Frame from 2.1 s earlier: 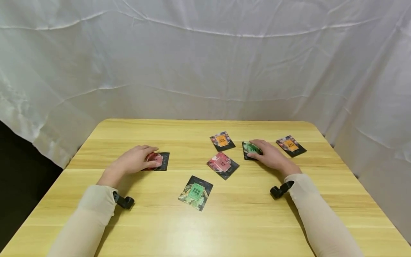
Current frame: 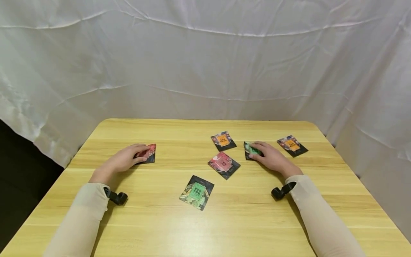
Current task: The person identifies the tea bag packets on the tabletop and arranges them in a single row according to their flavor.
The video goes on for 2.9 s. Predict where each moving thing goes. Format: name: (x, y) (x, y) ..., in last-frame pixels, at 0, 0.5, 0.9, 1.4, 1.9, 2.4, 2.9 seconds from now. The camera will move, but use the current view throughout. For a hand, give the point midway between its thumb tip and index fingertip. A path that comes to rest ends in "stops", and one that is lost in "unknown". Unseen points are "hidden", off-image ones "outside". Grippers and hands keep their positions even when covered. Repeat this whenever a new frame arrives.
left hand: (150, 152) (145, 152) stops

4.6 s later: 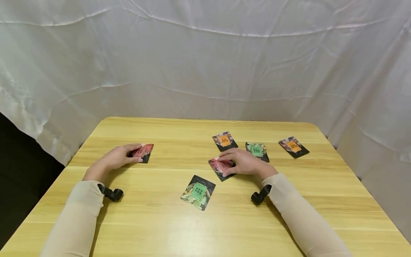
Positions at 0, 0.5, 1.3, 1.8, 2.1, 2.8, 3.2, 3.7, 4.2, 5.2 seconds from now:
red tea bag packet: (223, 167) (217, 166) (201, 164) (189, 161) (181, 160) (166, 157) (162, 155) stops
right hand: (221, 167) (214, 165) (197, 162) (185, 160) (176, 158) (161, 155) (159, 152) (157, 151) (157, 151) (164, 154)

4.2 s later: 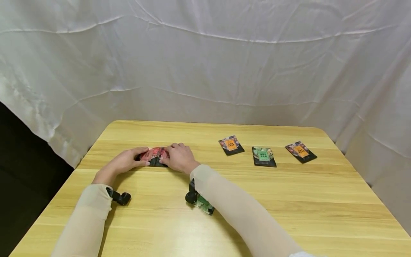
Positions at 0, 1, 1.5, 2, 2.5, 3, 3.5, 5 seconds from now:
green tea bag packet: (205, 197) (205, 197) (205, 197) (205, 197) (205, 197) (204, 197) (206, 196) (208, 181)
right hand: (164, 154) (171, 158) (183, 163) (194, 177) (199, 190) (200, 200) (201, 197) (204, 171)

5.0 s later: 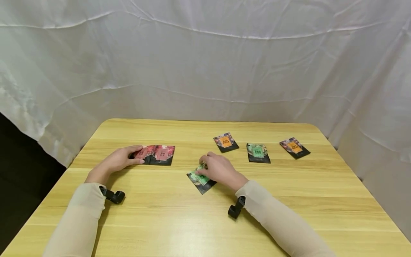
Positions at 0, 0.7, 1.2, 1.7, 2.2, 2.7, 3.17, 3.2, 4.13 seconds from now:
green tea bag packet: (203, 178) (198, 174) (196, 173) (191, 167) (188, 161) (187, 157) stops
right hand: (199, 168) (195, 170) (192, 174) (189, 168) (186, 161) (184, 157) stops

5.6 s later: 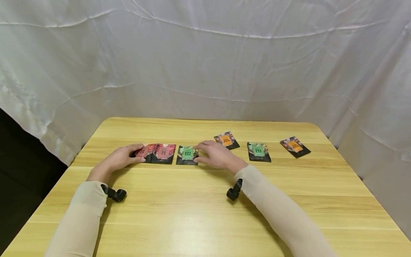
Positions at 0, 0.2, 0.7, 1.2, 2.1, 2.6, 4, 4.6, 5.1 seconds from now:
right hand: (195, 154) (202, 154) (219, 152) (236, 147) (252, 149) (253, 149) (254, 152) (254, 152) (250, 155)

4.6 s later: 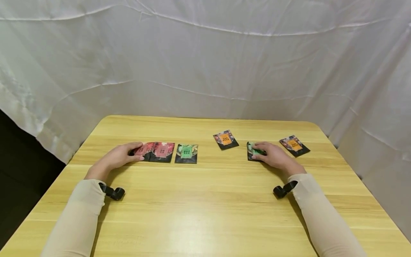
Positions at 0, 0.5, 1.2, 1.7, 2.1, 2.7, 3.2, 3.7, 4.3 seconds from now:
green tea bag packet: (258, 151) (254, 155) (242, 159) (233, 160) (222, 159) (213, 156) (209, 154) stops
right hand: (253, 151) (249, 154) (238, 160) (227, 160) (217, 161) (207, 156) (205, 154) unknown

